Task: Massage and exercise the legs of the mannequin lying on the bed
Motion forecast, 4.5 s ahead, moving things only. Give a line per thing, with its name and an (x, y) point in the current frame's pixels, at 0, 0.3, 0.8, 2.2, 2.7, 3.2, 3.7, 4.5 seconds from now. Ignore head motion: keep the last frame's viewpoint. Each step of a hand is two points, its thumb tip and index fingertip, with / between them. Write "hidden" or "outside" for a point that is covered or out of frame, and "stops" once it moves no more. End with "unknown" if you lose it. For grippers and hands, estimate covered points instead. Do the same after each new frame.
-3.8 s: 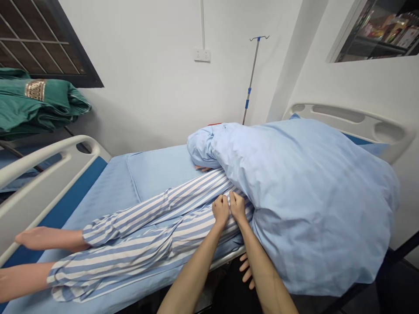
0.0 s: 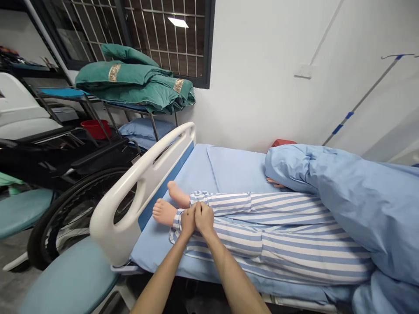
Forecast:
right hand: (200, 204)/(195, 212) (202, 206)/(197, 212) (205, 203)/(200, 210) (218, 209)/(213, 216) (222, 209)/(217, 217) (229, 210)/(222, 219) (236, 213)/(232, 222) (246, 213)/(244, 224)

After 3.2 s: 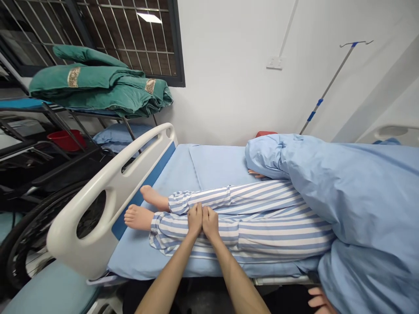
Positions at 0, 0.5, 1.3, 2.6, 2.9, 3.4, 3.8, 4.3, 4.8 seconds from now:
left hand: (199, 204)/(201, 212) (201, 208)/(203, 214) (213, 209)/(213, 217) (237, 208)/(237, 218) (239, 214)/(241, 218) (246, 211)/(247, 220) (253, 212)/(253, 221) (258, 210)/(259, 219) (266, 212)/(266, 222)
right hand: (205, 207)/(199, 217) (211, 209)/(208, 219) (221, 207)/(220, 218) (243, 208)/(238, 218) (245, 207)/(243, 216) (252, 212)/(248, 220) (258, 210)/(254, 220) (265, 209)/(260, 218) (273, 208)/(273, 219)

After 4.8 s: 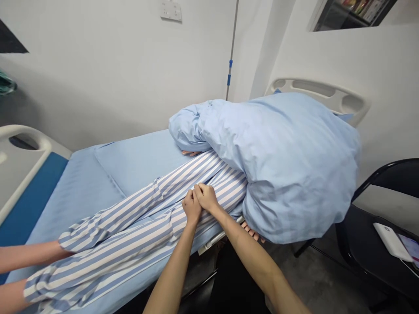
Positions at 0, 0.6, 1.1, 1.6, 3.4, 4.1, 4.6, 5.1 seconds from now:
left hand: (194, 191)/(195, 200) (205, 181)/(206, 189) (208, 184)/(209, 191) (216, 178)/(217, 186) unknown
right hand: (196, 185)/(200, 195) (208, 179)/(208, 190) (213, 176)/(214, 185) (220, 174)/(222, 184) (231, 168)/(228, 173) (234, 171)/(235, 177) (99, 234)/(105, 239) (86, 241)/(91, 248)

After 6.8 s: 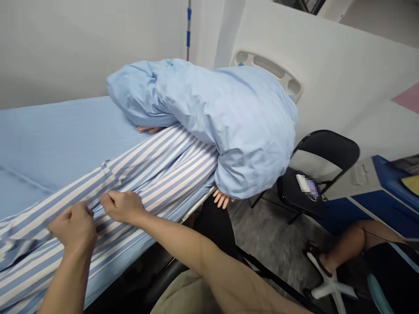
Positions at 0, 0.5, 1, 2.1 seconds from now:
right hand: (101, 197)/(106, 206) (121, 187)/(126, 194) (137, 179)/(140, 188) (169, 158)/(174, 167)

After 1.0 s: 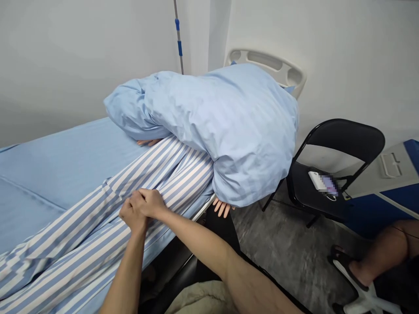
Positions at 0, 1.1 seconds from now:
right hand: (132, 195)/(136, 203) (162, 171)/(168, 179)

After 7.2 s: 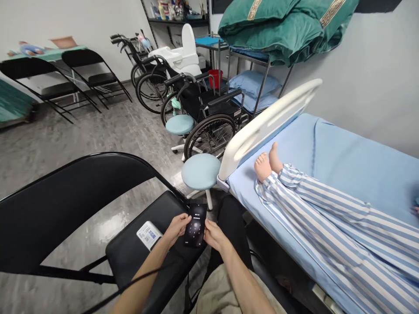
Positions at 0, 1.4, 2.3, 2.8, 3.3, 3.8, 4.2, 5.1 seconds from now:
black smartphone with cable: (195, 225) (209, 224) (211, 225) (212, 226) (214, 228) (215, 231) (216, 232) (218, 232)
left hand: (192, 216)/(187, 223) (199, 210)/(202, 214) (205, 213)/(212, 212) (207, 214)/(212, 215) (212, 217)/(210, 219) (213, 217)/(210, 221) (215, 218)/(213, 221) (216, 220)/(215, 221)
right hand: (204, 218)/(198, 225) (215, 230)/(211, 221) (214, 243)/(213, 224) (216, 241)/(213, 223) (217, 241)/(214, 226) (219, 243)/(216, 231) (220, 243)/(217, 231) (223, 242)/(220, 230)

